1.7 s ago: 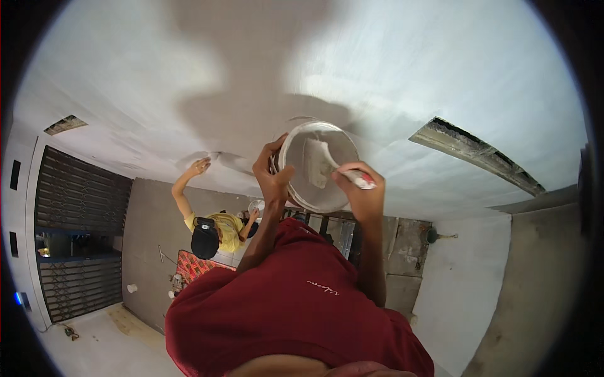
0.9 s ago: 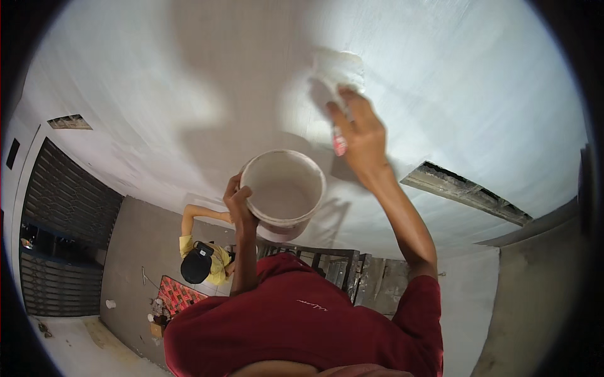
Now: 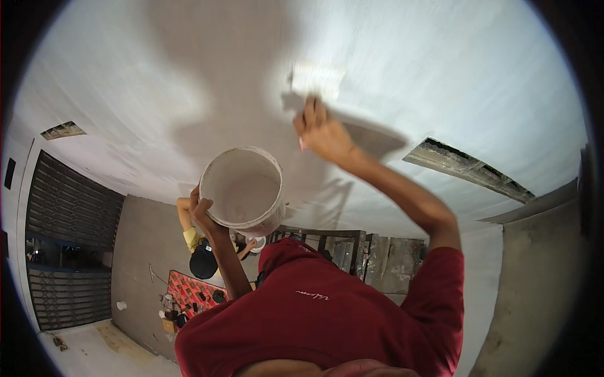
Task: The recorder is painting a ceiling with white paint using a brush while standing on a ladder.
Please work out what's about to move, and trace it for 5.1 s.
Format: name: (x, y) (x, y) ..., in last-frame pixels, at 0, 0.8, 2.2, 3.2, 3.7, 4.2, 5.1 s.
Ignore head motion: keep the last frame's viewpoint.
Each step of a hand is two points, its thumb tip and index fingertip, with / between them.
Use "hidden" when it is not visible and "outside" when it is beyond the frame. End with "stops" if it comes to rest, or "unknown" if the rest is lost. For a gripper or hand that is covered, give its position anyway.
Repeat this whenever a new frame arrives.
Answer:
white paint bucket: (243, 189) (233, 194) (217, 205) (234, 200) (237, 198) (256, 193) (250, 188)
paintbrush with red and white handle: (313, 96) (340, 60) hidden (401, 43) (370, 112) hidden (352, 136)
left hand: (206, 198)/(209, 178) (198, 200)/(199, 177) (185, 219)/(185, 197) (196, 209)/(200, 185) (200, 205)/(203, 181) (215, 197)/(219, 174) (212, 199)/(215, 177)
right hand: (306, 126)/(308, 115) (334, 89)/(335, 79) outside (400, 17)/(390, 13) (382, 123)/(375, 120) unknown

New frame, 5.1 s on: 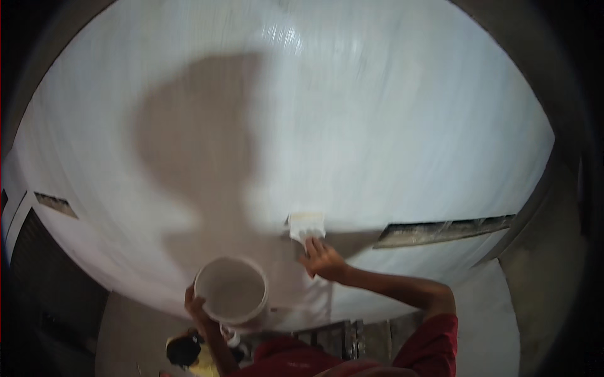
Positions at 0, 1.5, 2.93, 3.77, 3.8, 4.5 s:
white paint bucket: (231, 291) (224, 291) (240, 292) (280, 295) stops
paintbrush with red and white handle: (308, 238) (378, 104) (362, 184) (301, 294) (298, 293) (296, 285)
left hand: (200, 300)/(201, 282) (196, 295)/(196, 277) (207, 290)/(213, 274) (249, 300)/(245, 275) (254, 300)/(249, 275) (256, 296)/(249, 274)
right hand: (306, 268)/(308, 254) (386, 135)/(375, 115) (363, 210)/(359, 207) (312, 295)/(311, 292) (302, 297)/(302, 294) (299, 288)/(301, 282)

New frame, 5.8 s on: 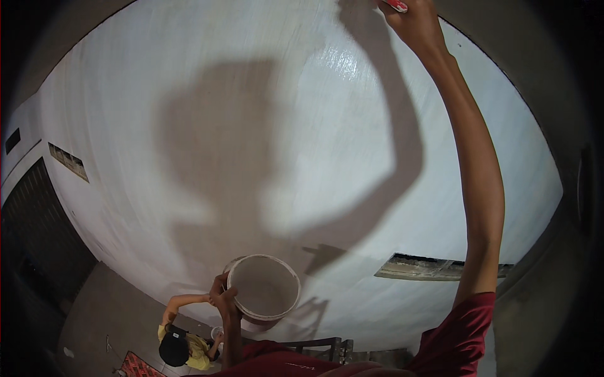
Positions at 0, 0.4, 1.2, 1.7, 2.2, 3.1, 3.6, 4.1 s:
paintbrush with red and white handle: (393, 4) (343, 32) (340, 55) (348, 76) (353, 87) (362, 23) (365, 33) (345, 54)
right hand: outside (366, 44)/(348, 29) (363, 64)/(349, 52) (368, 86)/(355, 78) (366, 83)/(367, 87) (367, 14)/(361, 7) (377, 36)/(372, 25) (354, 60)/(346, 44)

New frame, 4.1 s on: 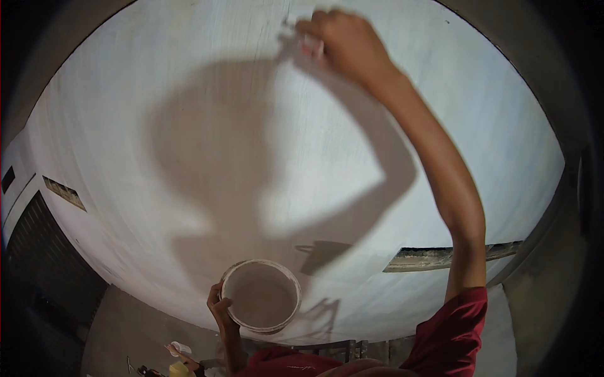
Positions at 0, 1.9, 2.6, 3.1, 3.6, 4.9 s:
white paint bucket: (261, 297) (256, 302) (255, 301) (248, 303) (250, 302) (303, 303)
paintbrush with red and white handle: (302, 38) (264, 112) (276, 167) (283, 198) (284, 162) (300, 291)
left hand: (228, 299)/(230, 281) (226, 304)/(226, 285) (222, 308)/(219, 288) (218, 308)/(216, 289) (218, 306)/(217, 288) (281, 305)/(278, 284)
right hand: (314, 42)/(302, 26) (278, 124)/(267, 123) (301, 71)/(300, 80) (289, 201)/(289, 197) (272, 201)/(276, 184) (290, 294)/(292, 289)

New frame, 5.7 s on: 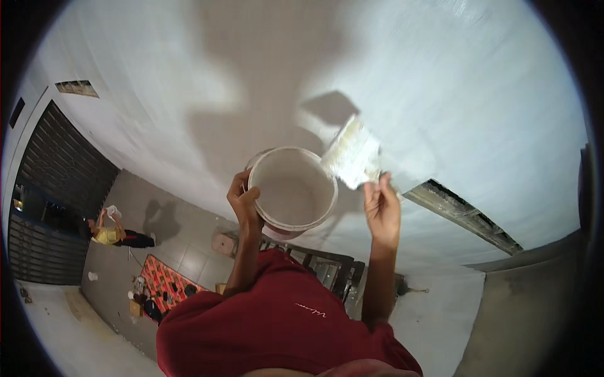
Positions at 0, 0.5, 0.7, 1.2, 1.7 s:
white paint bucket: (292, 190) (261, 193) (248, 196) (249, 195) (225, 203)
paintbrush with red and white handle: (364, 170) (344, 27) (315, 83) (322, 11) (322, 46)
left hand: (255, 189)/(255, 168) (225, 198)/(222, 175) (213, 202)/(210, 179) (210, 205)/(208, 183) (192, 213)/(189, 190)
right hand: (385, 175)/(384, 168) (315, 66)/(324, 43) (296, 109)/(310, 95) (311, 23)/(317, 11) (331, 56)/(329, 51)

